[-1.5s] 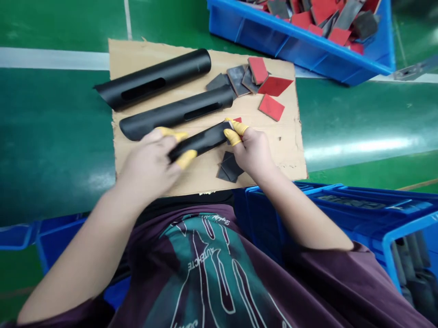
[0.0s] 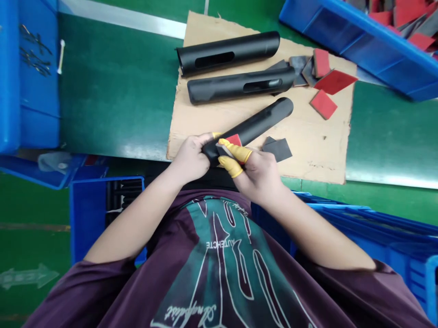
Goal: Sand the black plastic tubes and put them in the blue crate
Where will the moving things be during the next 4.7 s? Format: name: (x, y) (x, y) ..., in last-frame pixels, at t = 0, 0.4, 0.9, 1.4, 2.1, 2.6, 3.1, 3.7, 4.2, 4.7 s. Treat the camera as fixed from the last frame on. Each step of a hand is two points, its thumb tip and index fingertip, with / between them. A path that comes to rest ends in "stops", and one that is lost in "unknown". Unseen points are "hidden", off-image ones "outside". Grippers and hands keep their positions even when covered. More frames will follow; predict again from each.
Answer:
black plastic tube: (250, 128) (253, 128) (245, 134) (246, 136) (246, 137) (244, 140) (252, 131) (247, 140) stops
red and grey sanding pad: (227, 145) (236, 144) (259, 122) (273, 112) (287, 104) (288, 106) (233, 148) (288, 110) (288, 107) (248, 139)
left hand: (211, 158)/(222, 157) (210, 159)/(231, 151) (213, 158)/(231, 148) (213, 159)/(225, 156) (215, 161)/(221, 159) (210, 162)/(217, 156) (218, 160)/(220, 159) (213, 167)/(220, 162) (210, 166)/(215, 162) (208, 161)/(210, 157)
right hand: (220, 159)/(213, 148) (221, 153)/(223, 136) (246, 131)/(241, 121) (254, 125)/(250, 117) (268, 118)/(262, 112) (284, 105)/(280, 106) (234, 159)/(228, 139) (270, 124)/(265, 114) (278, 119)/(269, 109) (253, 139)/(246, 126)

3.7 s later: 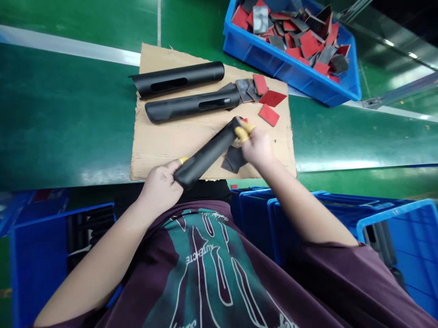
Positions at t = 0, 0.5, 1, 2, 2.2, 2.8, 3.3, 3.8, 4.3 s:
black plastic tube: (208, 153) (206, 151) (210, 150) (209, 149) (212, 142) (210, 146) (215, 144) (220, 147) (218, 151)
red and grey sanding pad: (240, 124) (239, 121) (211, 152) (242, 120) (203, 153) (216, 143) (215, 142) (205, 168) (226, 142)
left hand: (180, 182)/(188, 176) (177, 182)/(182, 177) (177, 177)/(180, 172) (183, 178)/(193, 168) (190, 177)/(190, 173) (194, 175)/(193, 180) (199, 177)/(194, 178) (187, 185)/(197, 175) (183, 183)/(189, 172)
right hand: (228, 137)/(223, 128) (233, 132)/(226, 124) (215, 151)/(208, 140) (241, 121)/(236, 120) (205, 161)/(195, 148) (210, 157)/(201, 144) (208, 157)/(202, 146) (211, 165)/(201, 155) (218, 158)/(210, 148)

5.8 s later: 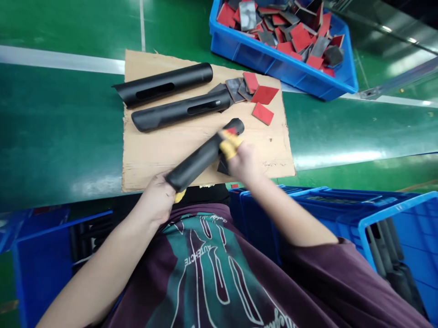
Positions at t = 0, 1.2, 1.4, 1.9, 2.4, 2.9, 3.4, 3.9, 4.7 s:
black plastic tube: hidden (209, 161) (210, 160) (213, 157) (206, 155) (209, 150) (211, 155) (216, 147) (209, 153)
red and grey sanding pad: (227, 135) (241, 125) (239, 125) (214, 161) (219, 141) (200, 165) (220, 135) (229, 128) (240, 119)
right hand: (225, 141)/(220, 129) (229, 143)/(221, 133) (228, 142)/(221, 133) (220, 154)/(212, 143) (214, 153)/(200, 143) (201, 171)/(190, 158) (207, 162)/(198, 150) unknown

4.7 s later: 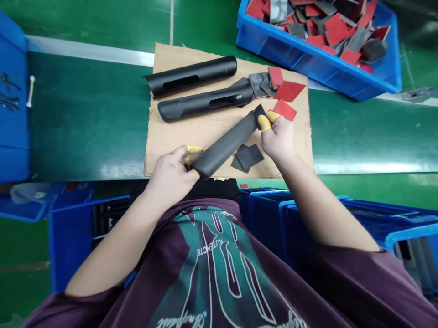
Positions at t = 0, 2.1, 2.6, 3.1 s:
black plastic tube: (227, 145) (260, 138) (223, 152) (214, 158)
red and grey sanding pad: (261, 114) (320, 117) (290, 133) (258, 150)
left hand: (196, 171)/(200, 158) (264, 164)/(247, 116) (230, 161)/(231, 134) (231, 164)/(230, 141)
right hand: (258, 117)/(252, 117) (320, 132)/(280, 93) unknown

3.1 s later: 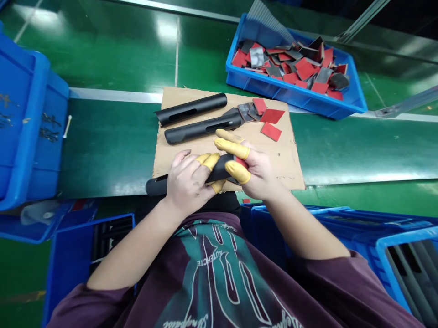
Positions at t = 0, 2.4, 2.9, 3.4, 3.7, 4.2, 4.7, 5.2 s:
black plastic tube: (209, 173) outside outside outside outside hidden hidden hidden
black plastic tube: (203, 128) hidden hidden (204, 129) (185, 150) (147, 148) (228, 163) (239, 167)
red and grey sanding pad: (240, 166) hidden hidden hidden (333, 193) (262, 179) (302, 163) (296, 162)
right hand: (225, 170)/(211, 145) outside outside outside/(431, 245) outside/(317, 158) (259, 178)/(245, 144) (273, 191)/(281, 118) (264, 179)/(277, 133)

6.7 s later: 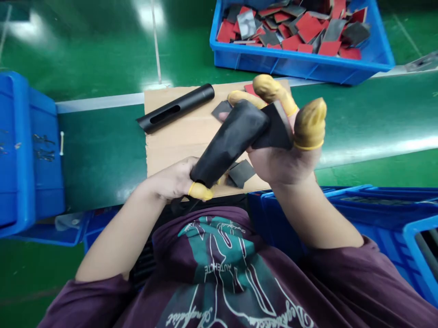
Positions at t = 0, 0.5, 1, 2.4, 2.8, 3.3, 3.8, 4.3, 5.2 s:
black plastic tube: (227, 148) (220, 170) (207, 175) (205, 179) (200, 181) (218, 158) (211, 155) (211, 156) (156, 163)
red and grey sanding pad: (275, 129) (258, 135) (258, 133) (249, 145) (246, 147) (261, 135) (260, 141) (269, 141) (256, 146)
left hand: (215, 196)/(214, 185) (206, 189)/(231, 190) (181, 186)/(212, 199) (182, 192)/(209, 200) (179, 187)/(212, 195) (176, 185)/(197, 185) (188, 191)/(167, 165) (187, 190)/(158, 172) (124, 125)/(135, 121)
right hand: (314, 107)/(245, 83) (233, 131)/(225, 110) (264, 113)/(229, 99) (253, 120)/(232, 118) (246, 127)/(227, 121) (260, 117)/(253, 117) (259, 124)/(255, 123) (269, 129)/(263, 115) (262, 140)/(250, 128)

